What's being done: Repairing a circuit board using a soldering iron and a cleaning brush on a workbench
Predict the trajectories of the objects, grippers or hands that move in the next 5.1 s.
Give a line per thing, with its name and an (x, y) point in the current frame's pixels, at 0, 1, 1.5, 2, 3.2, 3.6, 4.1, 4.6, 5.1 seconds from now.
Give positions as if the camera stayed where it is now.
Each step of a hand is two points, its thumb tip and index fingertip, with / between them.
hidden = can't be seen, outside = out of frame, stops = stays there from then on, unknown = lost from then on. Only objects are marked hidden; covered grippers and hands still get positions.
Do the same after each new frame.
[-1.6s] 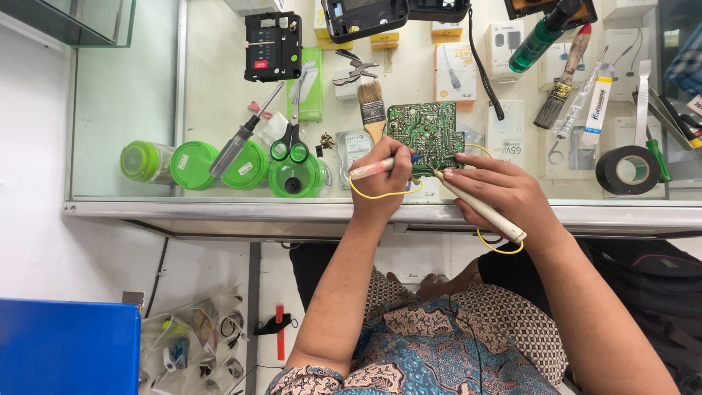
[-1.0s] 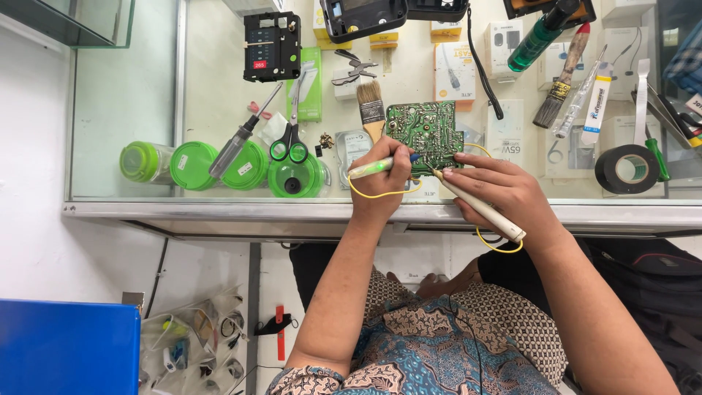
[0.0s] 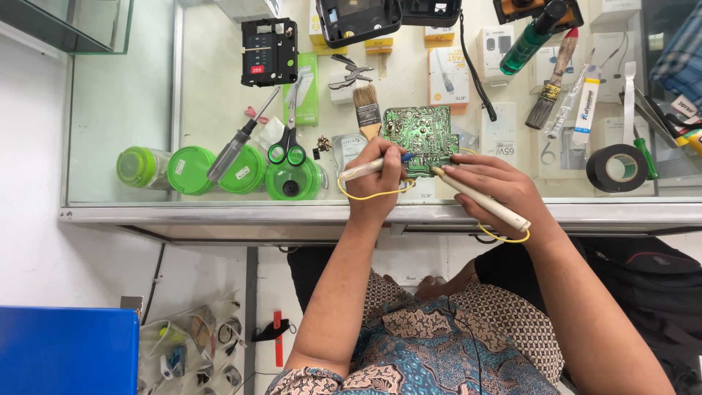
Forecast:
blue-tipped tester probe: (373, 166) (377, 166) (382, 163) (382, 164) (379, 162) (380, 162) (380, 162) (379, 163) (333, 163)
left hand: (393, 149)/(405, 156) (399, 149)/(408, 155) (403, 144)/(408, 148) (405, 145)/(410, 150) (400, 143)/(407, 150) (399, 143)/(406, 150) (400, 143)/(407, 149) (399, 143)/(407, 149) (343, 142)/(358, 143)

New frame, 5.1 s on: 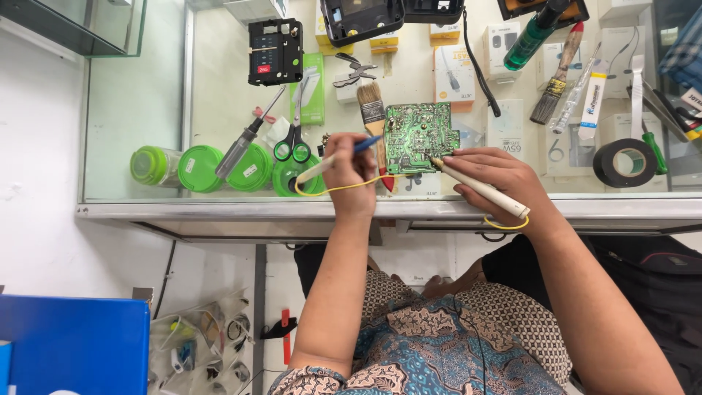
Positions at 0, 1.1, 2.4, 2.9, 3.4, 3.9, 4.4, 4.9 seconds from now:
green circuit board: (420, 137) (420, 136) (429, 135) (430, 134) (425, 135) (428, 133) (431, 128) (438, 138)
blue-tipped tester probe: (337, 159) (375, 207) (372, 200) (381, 197) (378, 183) (390, 180) (411, 170) (383, 184)
white tester probe with yellow wire: (482, 188) (489, 185) (561, 144) (531, 142) (524, 144) (511, 143) (533, 138) (534, 146)
left hand: (346, 138)/(361, 139) (389, 179)/(392, 171) (385, 176)/(387, 160) (400, 176)/(394, 159) (387, 163)/(381, 149) (426, 167)/(397, 148) (441, 171)/(412, 142) (411, 171)/(401, 157)
right hand: (455, 186)/(445, 163) (460, 183)/(454, 157) (550, 128)/(539, 108) (511, 135)/(506, 108) (508, 125)/(494, 114) (491, 132)/(484, 110) (519, 131)/(513, 101) (517, 137)/(511, 112)

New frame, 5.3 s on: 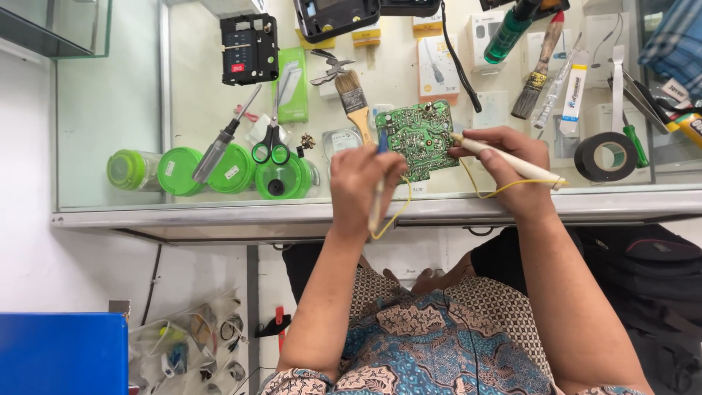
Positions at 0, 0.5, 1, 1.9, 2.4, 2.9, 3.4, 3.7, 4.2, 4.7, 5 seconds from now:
green circuit board: (417, 139) (417, 122) (412, 131) (415, 126) stops
blue-tipped tester probe: (380, 181) (387, 171) (385, 175) (386, 172) (385, 171) (386, 170) (385, 170) (384, 171) (372, 146) (367, 154) (374, 157)
left hand: (407, 164)/(403, 159) (410, 166)/(408, 144) (408, 169)/(405, 149) (396, 162)/(407, 146) (396, 160)/(407, 145) (398, 159)/(409, 144) (397, 161)/(408, 145) (396, 162)/(407, 147) (399, 134)/(397, 116) (400, 137)/(406, 139) (404, 142)/(404, 138)
right hand: (480, 149)/(464, 132) (470, 147)/(457, 127) (477, 152)/(477, 135) (460, 150)/(456, 135) (455, 156)/(449, 145) (454, 156)/(448, 147) stops

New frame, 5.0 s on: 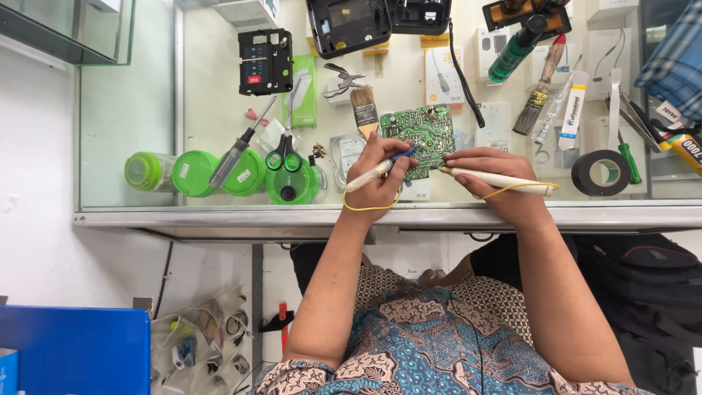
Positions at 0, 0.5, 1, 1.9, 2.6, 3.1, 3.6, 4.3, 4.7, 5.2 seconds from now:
left hand: (408, 157)/(408, 151) (401, 166)/(405, 175) (407, 173)/(412, 176) stops

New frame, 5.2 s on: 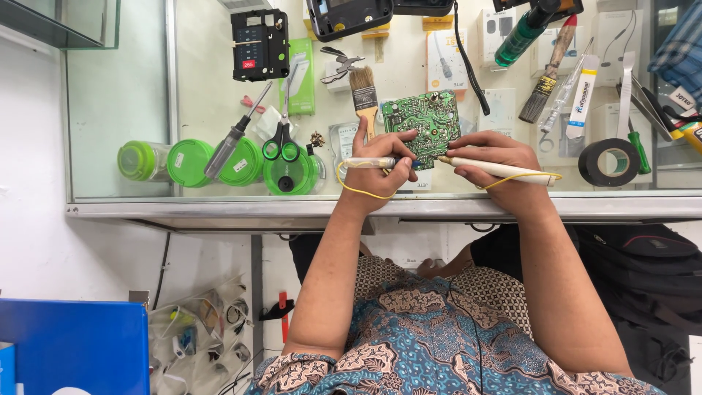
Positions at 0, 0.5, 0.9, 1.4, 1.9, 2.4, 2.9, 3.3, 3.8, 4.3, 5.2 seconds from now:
blue-tipped tester probe: (380, 162) (377, 161) (375, 160) (376, 160) (378, 159) (379, 159) (380, 159) (380, 159) (380, 159) (337, 164) (325, 230)
white tester probe with yellow wire: (496, 169) (496, 170) (496, 170) (495, 169) (495, 169) (495, 169) (495, 169) (495, 169) (495, 169) (546, 148) (527, 226)
left hand: (410, 161)/(412, 163) (407, 156)/(410, 161) (403, 153)/(407, 159) (405, 153)/(409, 159) (407, 154)/(409, 158) (410, 153)/(412, 157) (411, 154)/(414, 156) (410, 154)/(413, 156) (410, 153)/(413, 155) (357, 134)/(363, 123) (340, 220)/(342, 202)
right hand: (454, 164)/(450, 151) (453, 165)/(449, 151) (454, 165)/(449, 152) (454, 166)/(450, 153) (455, 165)/(450, 153) (454, 165)/(449, 152) (454, 168)/(450, 152) (453, 171)/(450, 151) (453, 167)/(449, 152) (538, 139)/(514, 110) (501, 235)/(488, 245)

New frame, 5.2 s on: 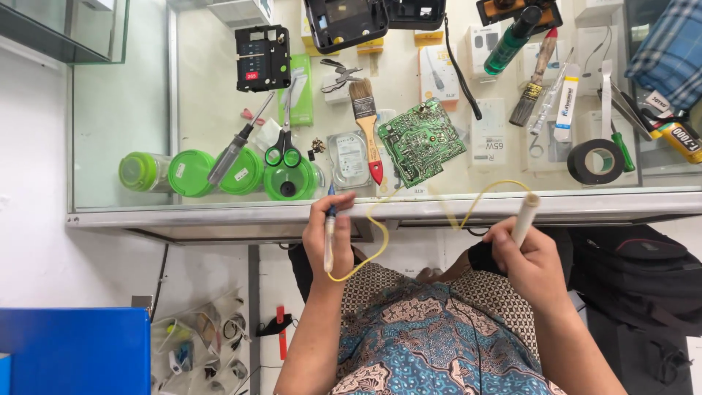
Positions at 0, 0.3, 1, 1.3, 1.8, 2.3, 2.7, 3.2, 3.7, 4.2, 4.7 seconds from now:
green circuit board: (421, 142) (421, 142) (421, 142) (421, 142) (422, 137) (361, 197) (375, 195) (488, 227) (561, 161) (539, 164) (539, 165)
blue-tipped tester probe: (329, 228) (344, 215) (438, 225) (538, 229) (504, 189) (434, 105) (452, 94) stops
white tester probe with yellow wire: (523, 222) (523, 245) (469, 238) (560, 241) (531, 217) (428, 141) (439, 144) stops
wooden brush with red-tipped handle: (367, 127) (367, 127) (367, 127) (367, 127) (367, 127) (367, 127) (367, 127) (367, 127) (372, 122) (379, 144) (379, 144)
green spray bottle with black cap: (510, 42) (510, 42) (510, 42) (510, 42) (510, 42) (510, 42) (510, 42) (510, 42) (510, 42) (510, 42) (438, 130)
left hand: (345, 216)/(345, 200) (372, 198)/(362, 177) (444, 239)/(466, 195) (434, 188)/(389, 115) (439, 186)/(399, 109) (308, 219)/(384, 181) (341, 223)/(387, 177) (487, 277)/(454, 201) (369, 143)/(352, 109) (495, 78)/(488, 44) (440, 91)/(450, 95)
right hand: (499, 231)/(487, 241) (495, 237)/(480, 236) (452, 261)/(439, 250) (524, 259)/(509, 252) (506, 229)/(513, 212) (432, 149)/(454, 122) (437, 158)/(441, 124) (554, 221)/(484, 175) (651, 162)/(574, 104) (627, 161)/(549, 108) (619, 151)/(549, 116)

